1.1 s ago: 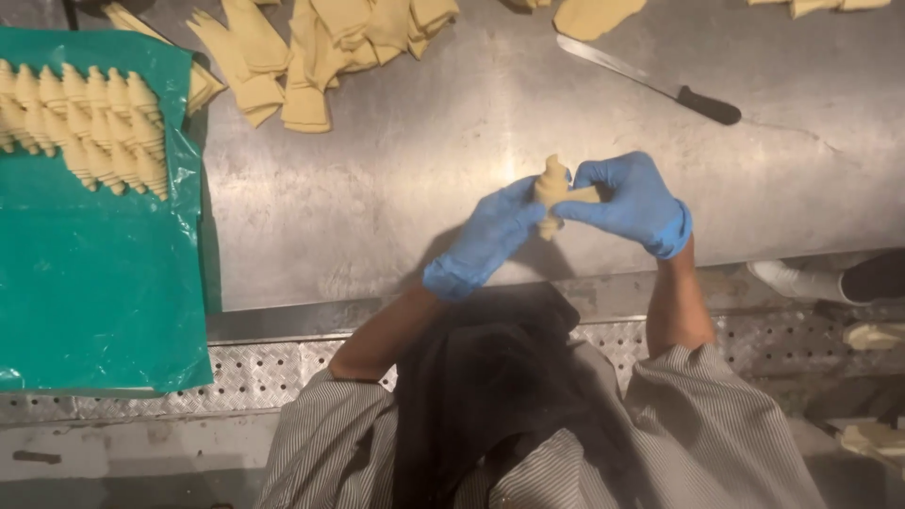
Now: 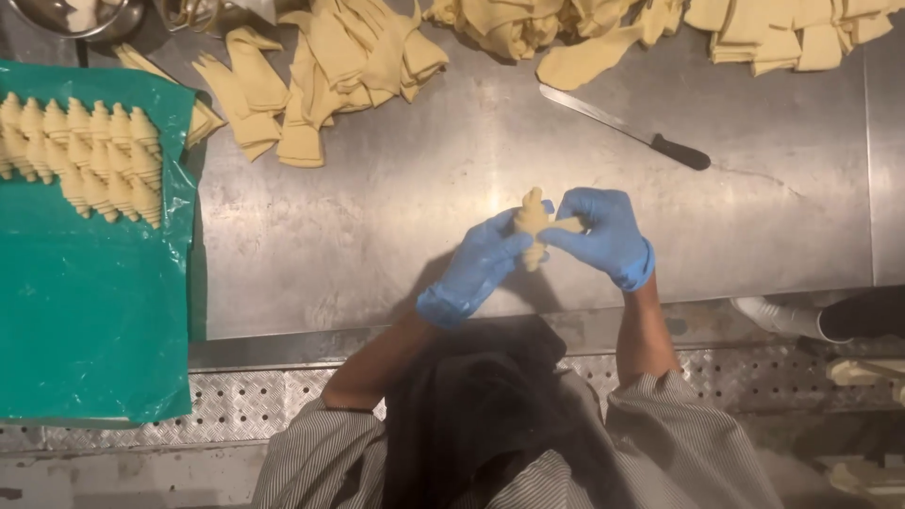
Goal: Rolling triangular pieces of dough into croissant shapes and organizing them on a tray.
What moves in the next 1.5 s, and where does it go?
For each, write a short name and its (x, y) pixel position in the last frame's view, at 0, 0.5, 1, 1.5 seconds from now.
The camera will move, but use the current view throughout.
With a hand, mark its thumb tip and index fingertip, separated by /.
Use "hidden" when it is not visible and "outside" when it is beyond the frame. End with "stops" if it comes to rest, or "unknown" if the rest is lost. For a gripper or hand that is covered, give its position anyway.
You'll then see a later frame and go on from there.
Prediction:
rolled croissant dough piece: (533, 226) (526, 237) (520, 227) (515, 224)
left hand: (525, 243)/(542, 219) (511, 244)/(527, 215) (517, 246)/(531, 215) (506, 233)/(522, 208)

